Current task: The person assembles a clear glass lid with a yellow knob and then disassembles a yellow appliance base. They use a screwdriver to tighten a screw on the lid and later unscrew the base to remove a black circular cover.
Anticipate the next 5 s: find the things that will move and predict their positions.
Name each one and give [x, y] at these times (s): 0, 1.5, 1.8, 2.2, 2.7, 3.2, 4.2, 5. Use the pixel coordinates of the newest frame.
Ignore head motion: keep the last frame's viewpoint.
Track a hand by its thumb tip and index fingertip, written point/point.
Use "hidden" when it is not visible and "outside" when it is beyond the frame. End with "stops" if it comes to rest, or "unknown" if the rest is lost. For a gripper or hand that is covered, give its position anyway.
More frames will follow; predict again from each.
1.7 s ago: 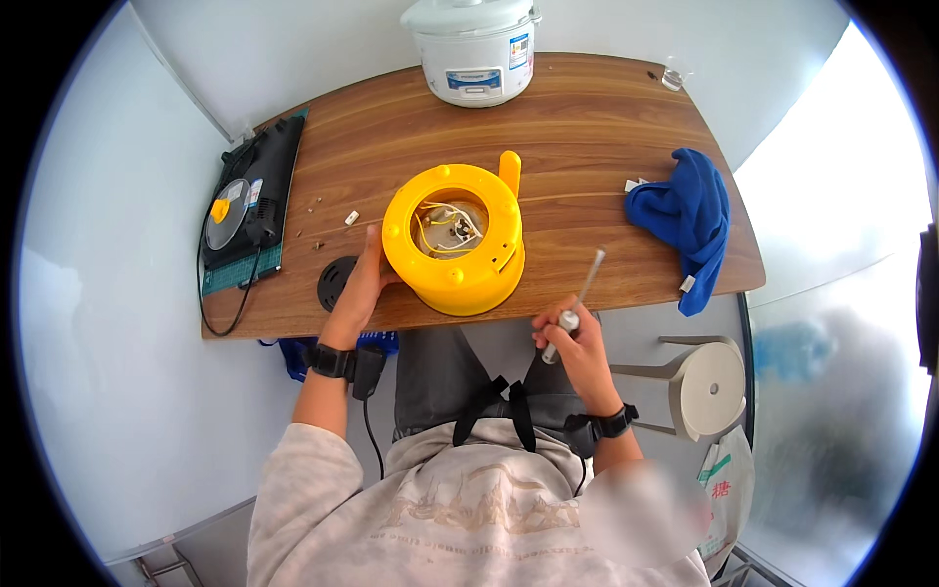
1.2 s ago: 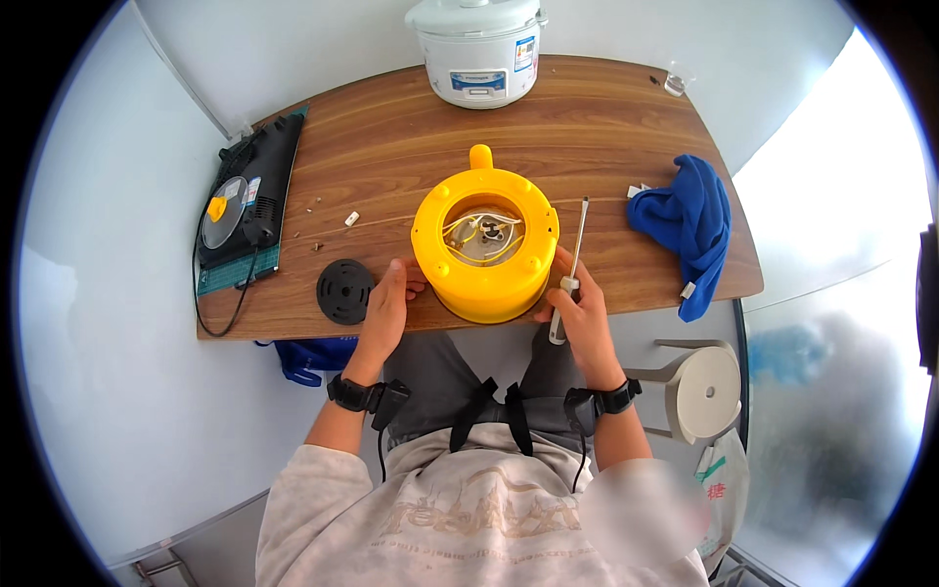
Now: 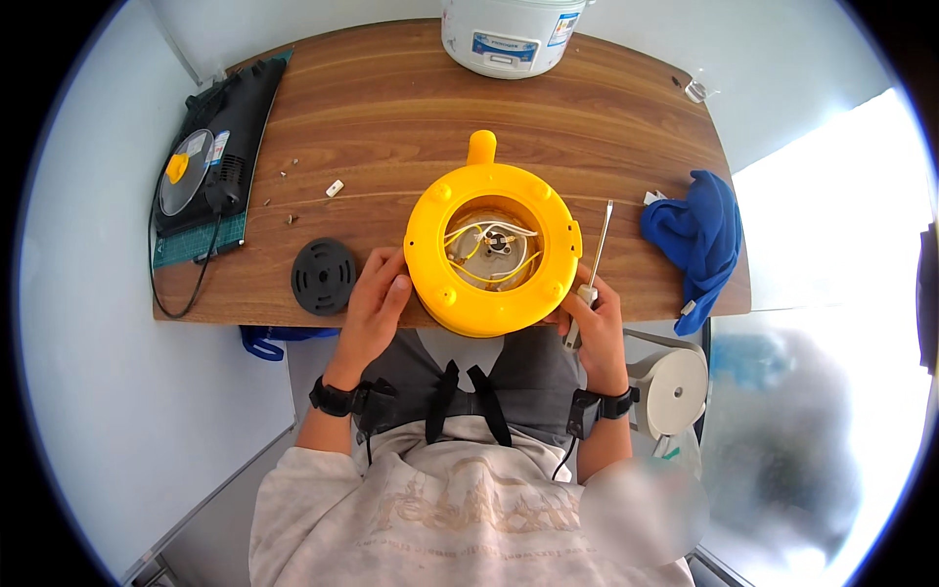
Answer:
black circular cover: [324, 276] [329, 272] [333, 252] [490, 238] [499, 236] [497, 237] stops
left hand: [407, 276]/[417, 255] [352, 295]/[309, 239] [365, 281]/[318, 212] [498, 285]/[505, 200] [516, 283]/[507, 203] [507, 271]/[503, 202] [476, 265]/[486, 223] [434, 214]/[438, 188]

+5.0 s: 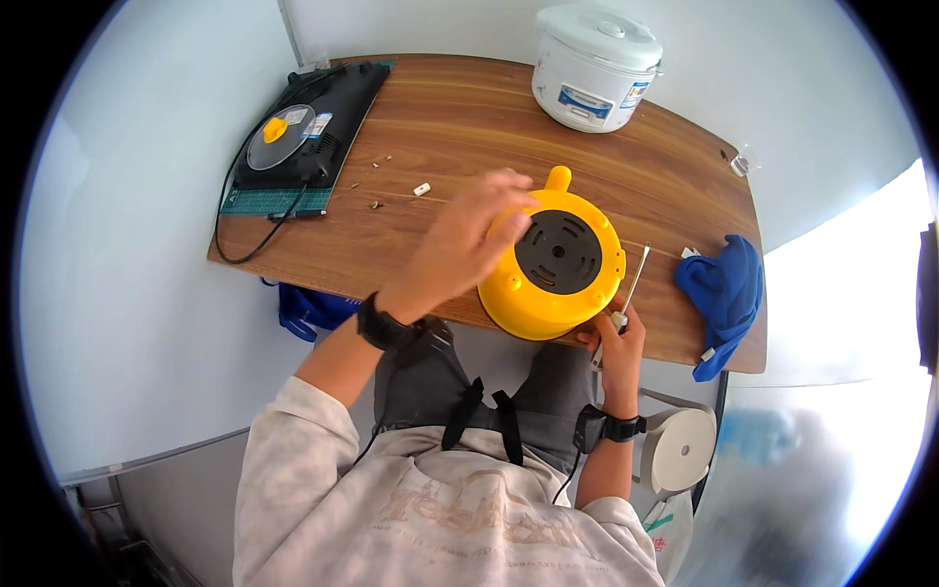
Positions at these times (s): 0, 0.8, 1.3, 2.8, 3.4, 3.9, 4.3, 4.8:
screwdriver: [622, 313] [620, 312] [617, 313] [613, 312] [612, 313] [612, 313] [613, 313] [666, 295]
small metal screw: [377, 204] hidden hidden hidden hidden hidden [560, 255] [556, 253]
left hand: [518, 221]/[523, 203] [376, 210]/[377, 204] [394, 200]/[394, 193] [548, 256]/[550, 252] [546, 249]/[550, 242] [544, 250]/[546, 243] [540, 248]/[541, 241] [537, 246]/[545, 239]
right hand: [601, 313]/[601, 292] [599, 316]/[598, 291] [596, 316]/[594, 292] [594, 316]/[592, 290] [593, 315]/[592, 291] [593, 316]/[592, 291] [595, 317]/[597, 294] [672, 322]/[681, 291]

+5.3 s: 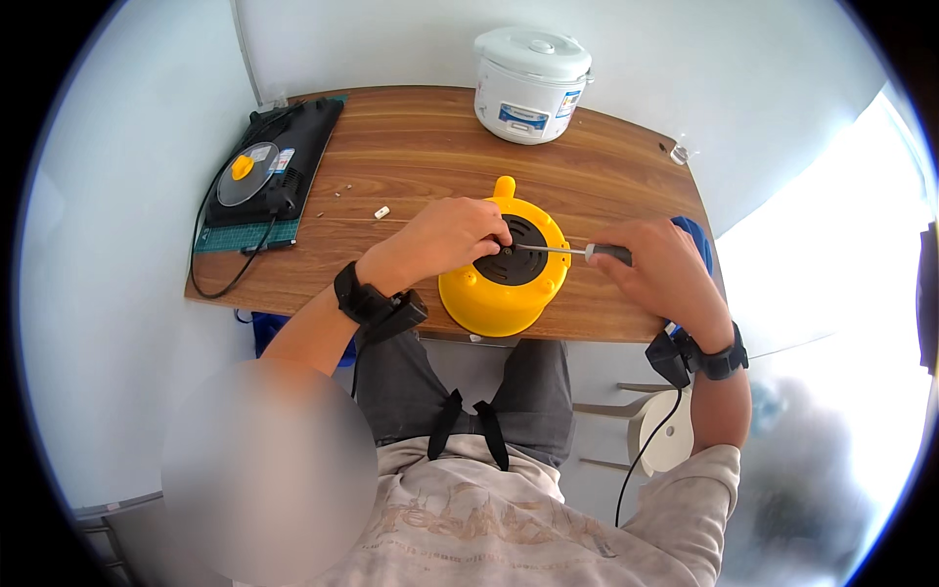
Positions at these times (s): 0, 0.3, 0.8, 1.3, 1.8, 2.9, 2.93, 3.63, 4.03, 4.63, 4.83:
screwdriver: [584, 252] [576, 253] [589, 254] [588, 261] [614, 265] [589, 272] [589, 272] [586, 275] [586, 275] [583, 276] [606, 273]
small metal screw: [512, 248] [508, 249] [510, 250] [511, 250] hidden hidden hidden hidden hidden [490, 246] [493, 245]
left hand: [495, 248]/[501, 243] [495, 248]/[502, 243] [495, 249]/[502, 242] [501, 248]/[501, 244] [492, 246]/[500, 240] [474, 241]/[493, 237] [473, 242]/[493, 238] [480, 237]/[492, 234] [493, 245]/[486, 236] [477, 247]/[481, 237] [480, 247]/[489, 231]
right hand: [603, 258]/[603, 247] [597, 258]/[593, 245] [601, 253]/[596, 251] [599, 259]/[596, 258] [627, 268]/[623, 264] [596, 278]/[590, 275] [594, 278]/[589, 276] [593, 282]/[590, 278] [593, 283]/[591, 279] [590, 285]/[589, 281] [609, 283]/[610, 275]

